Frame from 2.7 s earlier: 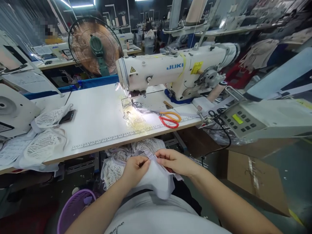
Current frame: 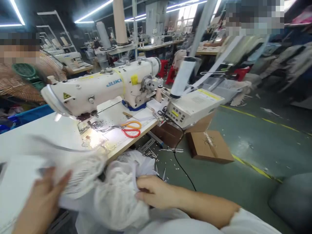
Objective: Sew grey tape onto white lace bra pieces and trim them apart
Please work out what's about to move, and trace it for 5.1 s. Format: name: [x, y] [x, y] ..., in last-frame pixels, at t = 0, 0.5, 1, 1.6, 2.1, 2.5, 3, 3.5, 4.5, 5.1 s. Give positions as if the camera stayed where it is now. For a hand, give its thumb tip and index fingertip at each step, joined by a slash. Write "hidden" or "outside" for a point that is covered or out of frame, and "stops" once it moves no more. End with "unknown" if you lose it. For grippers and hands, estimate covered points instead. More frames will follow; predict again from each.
white lace bra piece: [100, 185] [103, 180] [101, 176] [101, 178] [104, 177] [104, 171] [107, 173] [108, 177] [91, 184] [87, 184]
red and orange scissors: [127, 128] [127, 128] [127, 128] [127, 128] [129, 134] [124, 127] [119, 119] [111, 121] stops
small flat metal blade: [127, 115] [127, 115] [127, 115] [127, 115] [127, 115] [127, 115] [128, 117] [128, 119] [61, 165] [63, 168]
grey tape strip: [68, 149] [91, 157] [91, 159] [89, 159] [93, 159] [92, 158] [95, 158] [98, 158] [66, 169] [65, 169]

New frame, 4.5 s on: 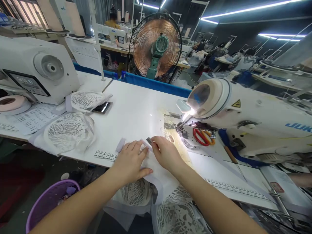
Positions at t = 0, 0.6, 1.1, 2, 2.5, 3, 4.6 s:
white lace bra piece: [163, 189] [161, 184] [164, 187] [166, 189] [169, 191] [165, 191] [177, 198]
small flat metal blade: [150, 141] [143, 141] [148, 142] [150, 143] [155, 150] [161, 160] [156, 145]
grey tape strip: [145, 144] [144, 143] [144, 142] [145, 142] [149, 145] [150, 150] [144, 141]
left hand: [151, 170]/[148, 148] [151, 168]/[148, 148] [151, 167]/[148, 148] [150, 167]/[148, 149] [150, 166]/[149, 149] [146, 162]/[143, 148] [147, 161]/[154, 151]
right hand: [154, 144]/[152, 147] [148, 145]/[145, 145] [155, 146]/[151, 146] [155, 148]/[152, 147] [162, 153]/[159, 157] [164, 161]/[163, 167] [157, 151]/[156, 149]

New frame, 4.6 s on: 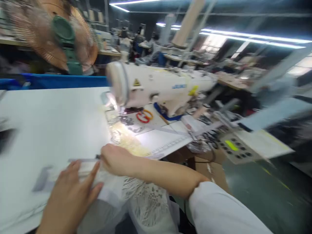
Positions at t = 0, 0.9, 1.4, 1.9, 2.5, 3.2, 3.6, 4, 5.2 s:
white lace bra piece: [136, 192] [124, 192] [125, 190] [125, 191] [126, 192] [126, 196] [128, 193] stops
small flat metal blade: [98, 157] [86, 162] [100, 161] [95, 161] [109, 159] [95, 163] [106, 164] [108, 163] [104, 163]
grey tape strip: [85, 160] [77, 163] [90, 163] [86, 162] [104, 164] [81, 164] [96, 165] [98, 165] [97, 168]
left hand: [97, 179]/[101, 163] [103, 185]/[98, 169] [103, 185]/[99, 166] [103, 184]/[99, 165] [100, 187]/[96, 168] [112, 187]/[107, 170] [112, 188]/[108, 167] [111, 187]/[107, 168] [113, 184]/[109, 169]
right hand: [102, 163]/[104, 159] [95, 164]/[95, 165] [107, 161]/[107, 165] [103, 163]/[103, 165] [113, 160]/[116, 167] [104, 165]/[103, 167] [115, 163]/[113, 167] [116, 163]/[114, 165] [112, 162]/[112, 165]

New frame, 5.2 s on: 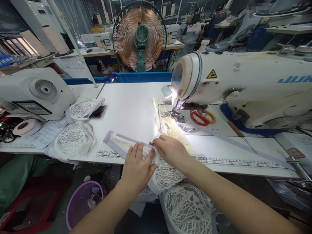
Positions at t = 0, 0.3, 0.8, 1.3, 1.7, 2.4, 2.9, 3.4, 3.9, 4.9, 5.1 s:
small flat metal blade: [151, 144] [146, 143] [157, 144] [148, 143] [157, 146] [160, 147] [161, 152] [151, 148] [160, 150] [157, 150] [163, 150]
grey tape strip: [145, 144] [138, 142] [151, 146] [141, 142] [151, 146] [152, 146] [151, 148] [141, 145] [151, 149] [150, 148] [153, 149]
left hand: [155, 163]/[154, 149] [155, 163]/[154, 150] [156, 163]/[154, 150] [155, 163]/[155, 149] [155, 163]/[154, 150] [156, 163]/[155, 150] [148, 164]/[148, 151] [155, 166]/[155, 152] stops
right hand: [158, 145]/[157, 148] [155, 146]/[153, 148] [170, 148]/[165, 151] [157, 147]/[155, 149] [168, 149]/[163, 152] [172, 150]/[168, 154] [166, 154]/[164, 159] [157, 149]/[156, 152] [170, 151]/[164, 153] [167, 151]/[161, 153] [173, 152]/[167, 155]

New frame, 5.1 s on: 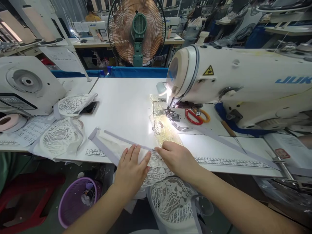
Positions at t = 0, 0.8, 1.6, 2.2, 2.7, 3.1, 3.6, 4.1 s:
white lace bra piece: [155, 173] [151, 170] [149, 179] [149, 182] [150, 179] [151, 176] [155, 182] [158, 181]
small flat metal blade: [155, 150] [169, 150] [151, 146] [146, 149] [148, 148] [162, 151] [156, 149] [174, 153]
grey tape strip: [145, 148] [145, 144] [141, 148] [136, 144] [140, 146] [141, 146] [140, 145] [142, 145]
left hand: [148, 164]/[150, 153] [135, 155]/[140, 145] [152, 167]/[150, 152] [153, 169]/[150, 153] [153, 168]/[151, 152] [153, 166]/[151, 153] [160, 171]/[161, 156] [161, 171]/[162, 155]
right hand: [165, 152]/[159, 154] [174, 151]/[173, 157] [156, 148]/[154, 151] [153, 150]/[148, 152] [155, 150]/[151, 150] [170, 153]/[164, 154] [161, 151]/[157, 151] [183, 156]/[176, 157]

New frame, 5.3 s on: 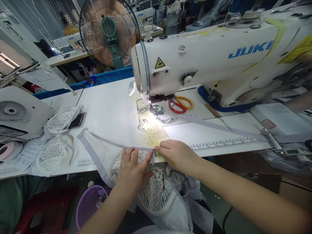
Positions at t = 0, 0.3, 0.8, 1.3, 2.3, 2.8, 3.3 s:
white lace bra piece: [149, 181] [148, 183] [145, 189] [144, 192] [133, 184] [140, 186] [142, 177]
small flat metal blade: [155, 149] [159, 142] hidden hidden hidden hidden hidden
grey tape strip: [126, 147] [125, 147] [122, 148] [137, 147] [142, 130] hidden hidden
left hand: [150, 169]/[152, 153] [150, 173]/[152, 154] [151, 180]/[151, 158] [154, 191]/[154, 165] [124, 164]/[130, 154] [119, 164]/[126, 161] [134, 150]/[133, 143]
right hand: [162, 151]/[157, 153] [171, 150]/[160, 146] [155, 155]/[154, 157] [158, 130]/[161, 133] [155, 122]/[156, 128] unknown

